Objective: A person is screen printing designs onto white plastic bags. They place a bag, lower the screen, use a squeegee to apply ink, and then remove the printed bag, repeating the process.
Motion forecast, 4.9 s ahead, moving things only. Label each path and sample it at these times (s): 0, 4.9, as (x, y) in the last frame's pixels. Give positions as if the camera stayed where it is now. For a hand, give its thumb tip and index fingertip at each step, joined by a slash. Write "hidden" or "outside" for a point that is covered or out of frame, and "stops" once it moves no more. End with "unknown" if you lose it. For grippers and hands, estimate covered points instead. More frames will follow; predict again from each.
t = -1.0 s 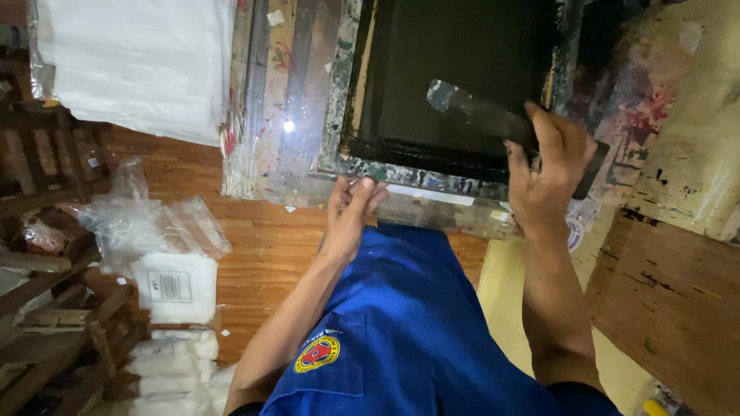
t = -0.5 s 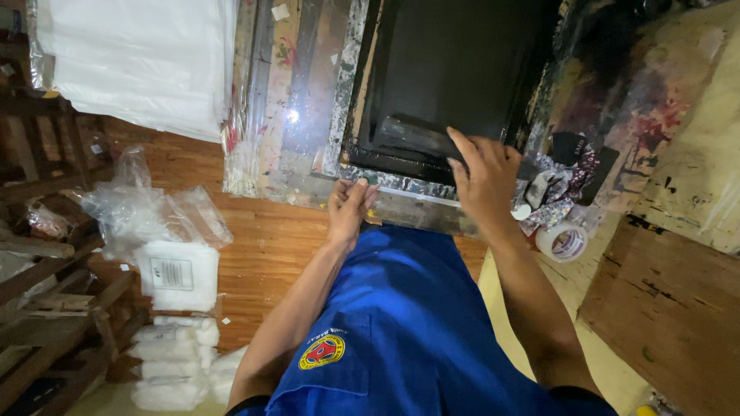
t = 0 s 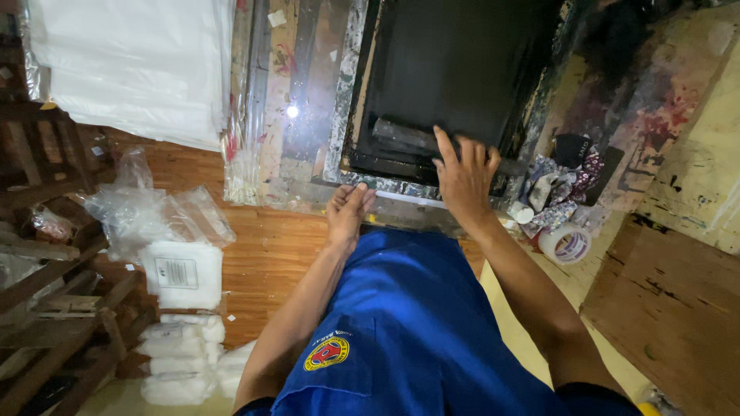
screen printing frame: (453, 83) (516, 86)
left hand: (364, 185)/(360, 187) (385, 89)/(369, 95)
right hand: (438, 158)/(438, 128) (699, 63)/outside

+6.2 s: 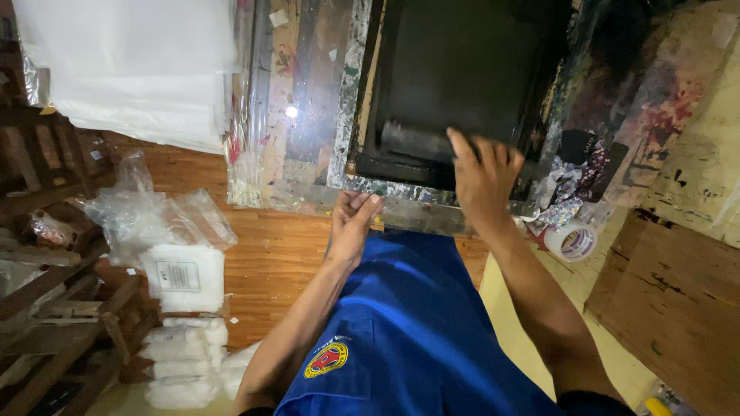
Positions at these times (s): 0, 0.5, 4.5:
ink-stained black squeegee: (460, 150) (517, 2) hidden
left hand: (376, 199)/(363, 195) (371, 192)/(361, 196) (269, 176)/(235, 163)
right hand: (457, 153)/(453, 130) (485, 15)/outside unknown

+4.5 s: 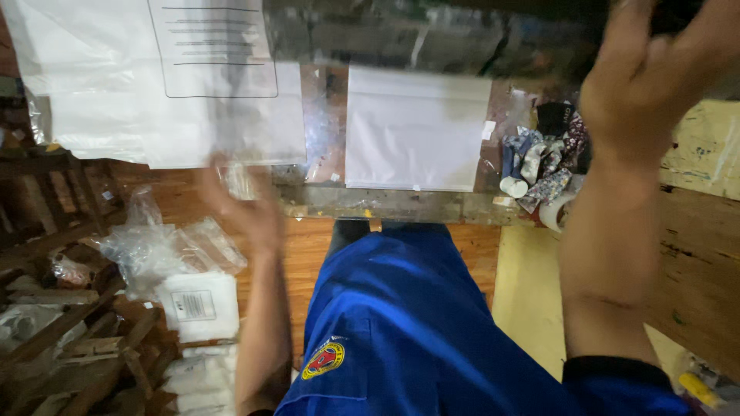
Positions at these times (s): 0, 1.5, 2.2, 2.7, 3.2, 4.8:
ink-stained black squeegee: hidden outside (429, 146) (432, 105) hidden hidden
screen printing frame: hidden (421, 60) (427, 82) (425, 75) (411, 75) (452, 26)
left hand: (251, 169)/(217, 160) (367, 191)/(356, 191) (362, 181)/(358, 184) (361, 179)/(356, 185) (357, 182)/(351, 189) (368, 152)/(369, 147)

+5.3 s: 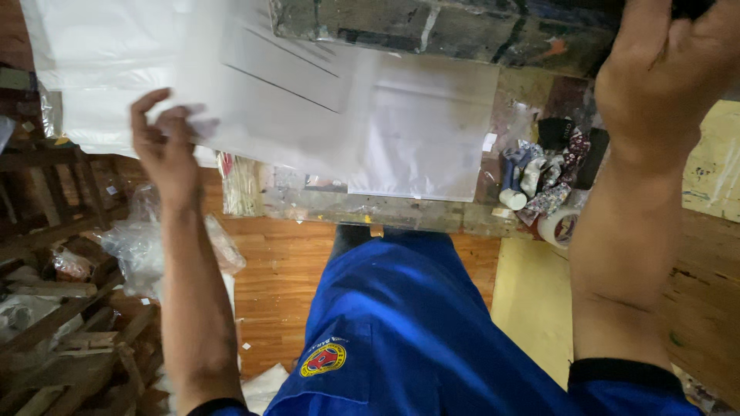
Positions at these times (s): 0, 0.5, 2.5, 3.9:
screen printing frame: hidden hidden (417, 81) (563, 30)
white plastic bag: (277, 87) (203, 68) stops
white plastic bag: (428, 127) (428, 127) hidden (426, 103)
left hand: (179, 110)/(169, 95) (136, 134)/(109, 130) (362, 191)/(359, 192) (370, 177)/(363, 171)

